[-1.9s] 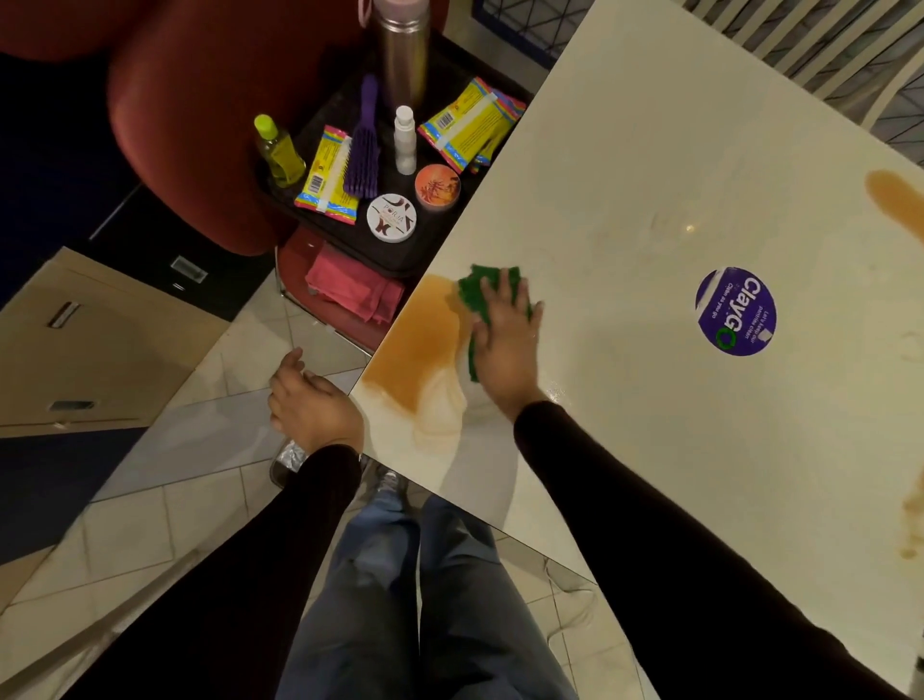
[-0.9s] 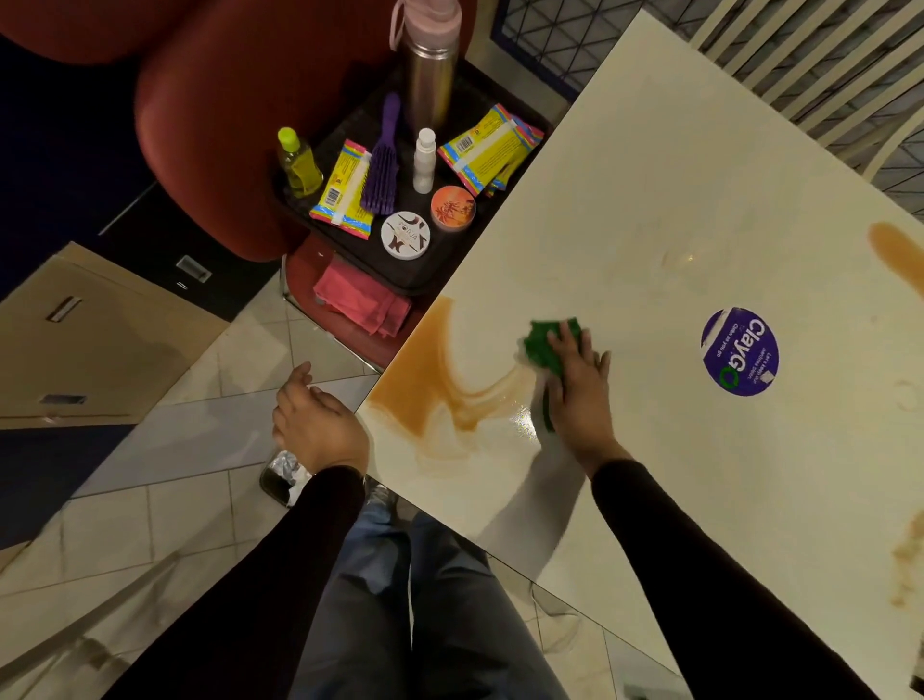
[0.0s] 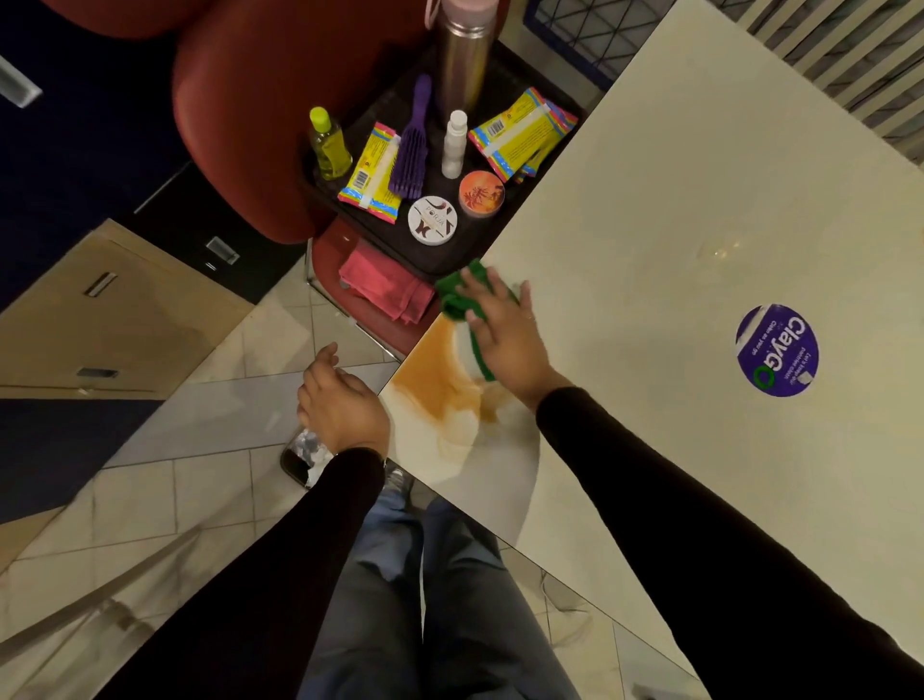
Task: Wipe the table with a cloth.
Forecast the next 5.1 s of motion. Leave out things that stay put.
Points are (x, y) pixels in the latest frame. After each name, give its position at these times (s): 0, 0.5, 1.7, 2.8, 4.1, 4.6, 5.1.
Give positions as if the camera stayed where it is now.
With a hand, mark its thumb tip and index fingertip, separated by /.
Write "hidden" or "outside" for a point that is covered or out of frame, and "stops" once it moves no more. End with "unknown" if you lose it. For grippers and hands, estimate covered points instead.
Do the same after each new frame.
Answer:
green cloth: (469, 299) (526, 292) (615, 444) (634, 523) (484, 473) (570, 441) (394, 395)
left hand: (340, 380)/(332, 349) (339, 380)/(333, 348) (341, 382)/(333, 351) (335, 379)/(326, 354) (284, 405)/(285, 383) (258, 424)/(255, 398) (248, 430)/(248, 407)
right hand: (472, 311)/(460, 284) (529, 299)/(525, 271) (612, 474)/(618, 427) (611, 524)/(649, 518) (479, 514)/(476, 460) (541, 446)/(585, 434) (385, 429)/(366, 389)

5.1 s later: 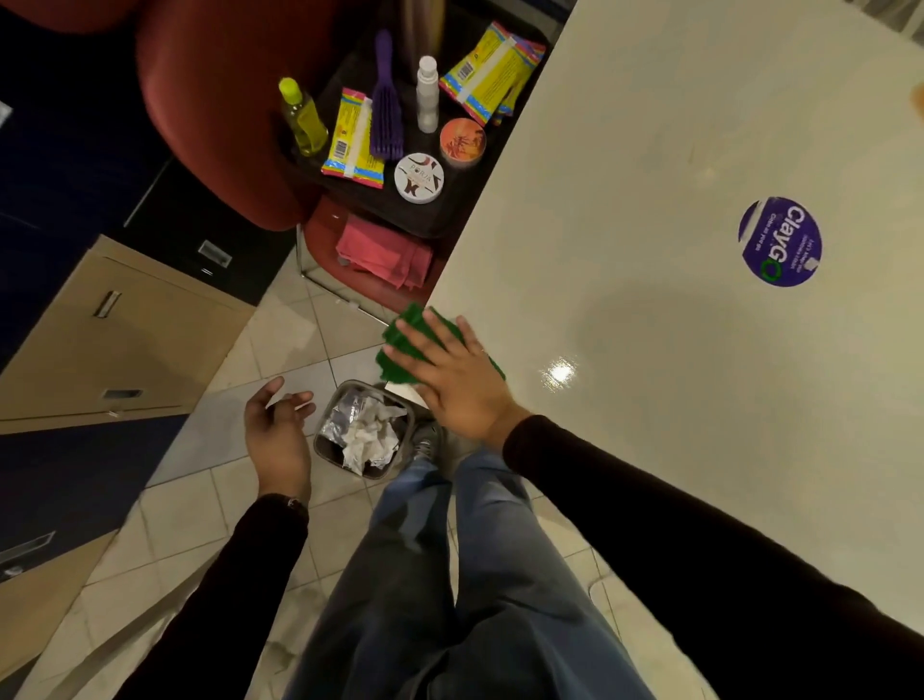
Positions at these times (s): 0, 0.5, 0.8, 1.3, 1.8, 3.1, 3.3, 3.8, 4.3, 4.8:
green cloth: (419, 346) (612, 283) (407, 352) (690, 448) (548, 320) (470, 263) (538, 141) (497, 344) (859, 534) (715, 451)
left hand: (287, 402)/(282, 381) (300, 373)/(299, 349) (305, 382)/(305, 360) (343, 355)/(344, 336) (346, 347)/(354, 323) (382, 267)/(397, 250) (376, 267)/(390, 248) (381, 287)/(396, 273) (583, 311)/(617, 306) (740, 351)/(760, 336)
right hand: (416, 379)/(391, 345) (593, 305)/(607, 267) (408, 386)/(381, 346) (676, 475)/(679, 430) (525, 350)/(543, 304) (477, 293)/(453, 258) (539, 171)/(530, 130) (494, 378)/(479, 336) (840, 543)/(876, 522) (703, 488)/(697, 440)

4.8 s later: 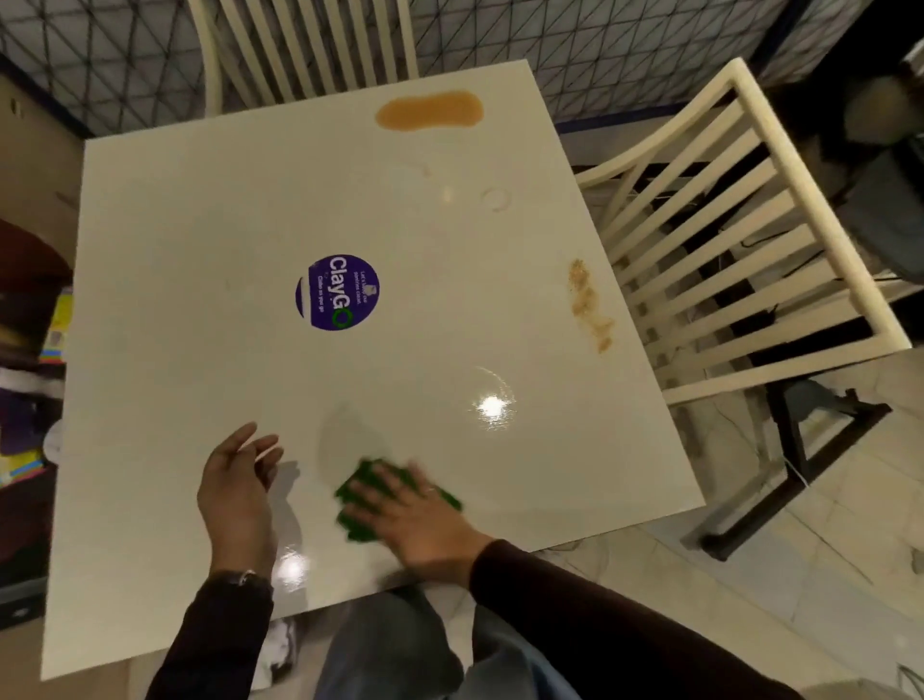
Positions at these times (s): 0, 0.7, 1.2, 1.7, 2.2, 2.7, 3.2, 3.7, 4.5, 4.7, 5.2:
green cloth: (378, 499) (455, 312) (231, 363) (221, 155) (191, 382) (146, 194) (172, 425) (93, 216) (84, 243) (87, 175) (161, 293)
left hand: (252, 448)/(259, 425) (188, 472)/(188, 449) (80, 389)/(81, 368) (79, 350)/(85, 330) (55, 355)/(63, 339) (29, 359)/(65, 343) (7, 361)/(34, 344) (4, 372)/(42, 351) (35, 275)/(65, 265) (51, 234)/(85, 242) (85, 243)/(79, 247)
right hand: (380, 543)/(355, 503) (442, 337)/(438, 305) (254, 376)/(227, 377) (218, 174)/(214, 152) (202, 426)/(173, 398) (155, 209)/(135, 193) (195, 453)/(155, 444) (105, 230)/(81, 217) (106, 255)/(69, 248) (99, 185)/(71, 171) (182, 316)/(152, 293)

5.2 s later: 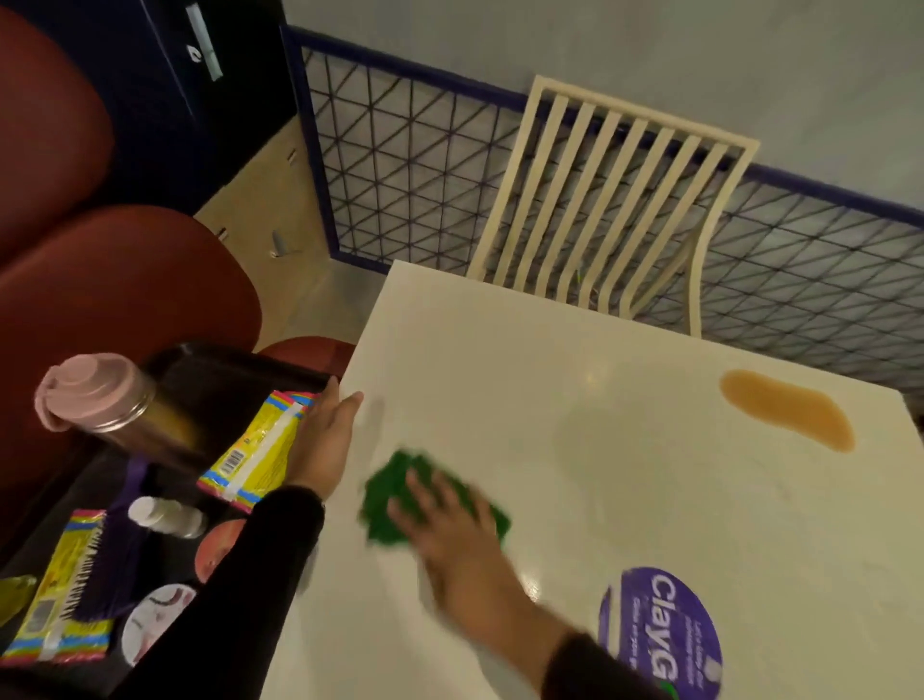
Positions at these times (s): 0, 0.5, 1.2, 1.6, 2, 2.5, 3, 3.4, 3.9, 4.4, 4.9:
green cloth: (413, 499) (429, 436) (454, 652) (557, 374) (595, 406) (561, 686) (658, 348) outside (768, 642) outside outside
left hand: (360, 393)/(335, 375) (349, 399)/(330, 378) (353, 398)/(328, 381) (363, 397)/(336, 377) (359, 400)/(326, 377) (532, 529)/(519, 460) (543, 497)/(550, 441) (644, 563)/(641, 499) outside outside outside
right hand: (427, 553)/(401, 492) (459, 469)/(409, 439) outside/(422, 679) (577, 399)/(544, 381) (606, 436)/(586, 409) outside (654, 372)/(649, 337) outside outside/(751, 637) outside outside

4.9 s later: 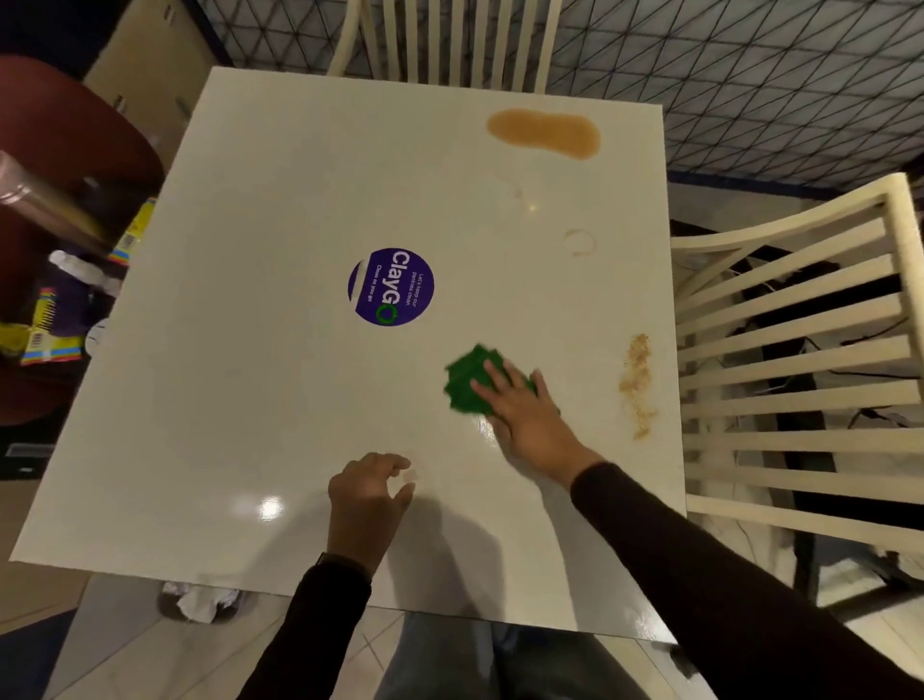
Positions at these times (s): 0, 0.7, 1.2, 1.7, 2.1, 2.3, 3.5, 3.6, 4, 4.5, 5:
green cloth: (481, 380) (471, 536) (491, 396) (484, 431) (488, 451) (519, 556) (605, 378) (607, 391) (603, 396) (602, 476) (631, 485)
left hand: (410, 488)/(405, 479) (397, 413)/(413, 407) (359, 283)/(358, 285) (361, 285)/(337, 289) (389, 312)/(383, 319) (463, 374)/(465, 379) (557, 446)/(564, 436) (552, 439)/(562, 432) (534, 403)/(544, 398) (516, 444)/(531, 437) (521, 454)/(537, 446)
right hand: (493, 412)/(476, 380) (488, 576)/(460, 540) (495, 430)/(483, 397) (495, 464)/(478, 430) (491, 494)/(479, 451) (549, 595)/(513, 559) (619, 397)/(596, 360) (618, 419)/(598, 374) (623, 420)/(594, 383) (622, 504)/(590, 459) (626, 515)/(629, 469)

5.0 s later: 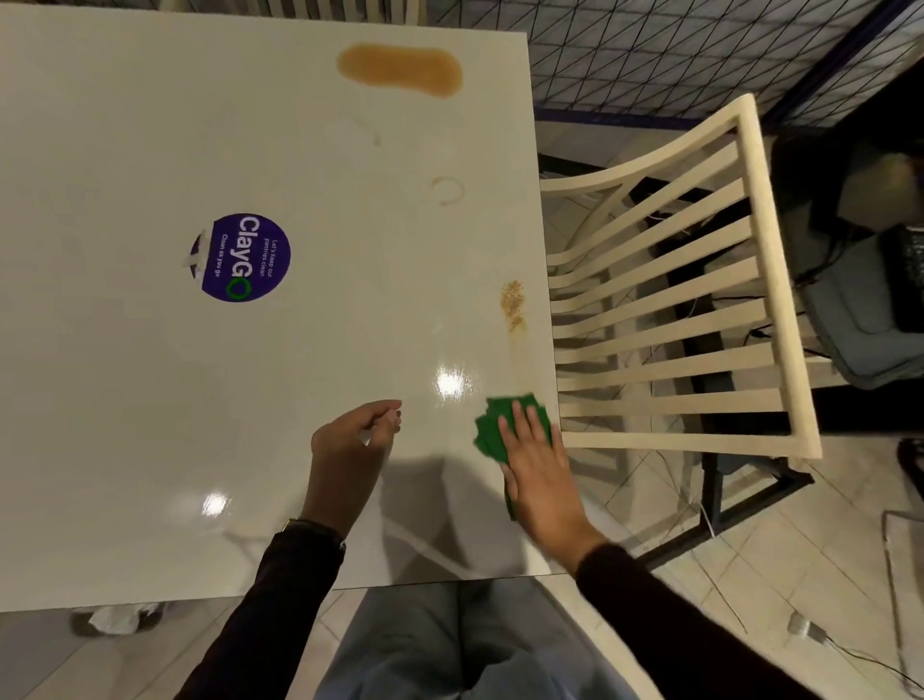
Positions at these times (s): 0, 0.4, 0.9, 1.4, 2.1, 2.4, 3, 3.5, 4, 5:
green cloth: (511, 432) (518, 316) (510, 373) (491, 349) (473, 386) (501, 263) (481, 391) (460, 408) (502, 416) (492, 207)
left hand: (386, 418)/(402, 408) (382, 410)/(398, 402) (381, 407)/(395, 401) (380, 406)/(393, 401) (371, 395)/(386, 389) (352, 388)/(368, 380) (363, 418)/(378, 407) (387, 458)/(405, 447) (390, 445)/(405, 432) (262, 202)/(256, 185)
right hand: (508, 461)/(508, 416) (510, 339)/(523, 296) (499, 395)/(509, 356) (488, 376)/(489, 336) (477, 419)/(462, 378) (495, 286)/(498, 247) (504, 414)/(465, 394) (469, 439)/(448, 399) (521, 442)/(487, 416) (491, 225)/(490, 188)

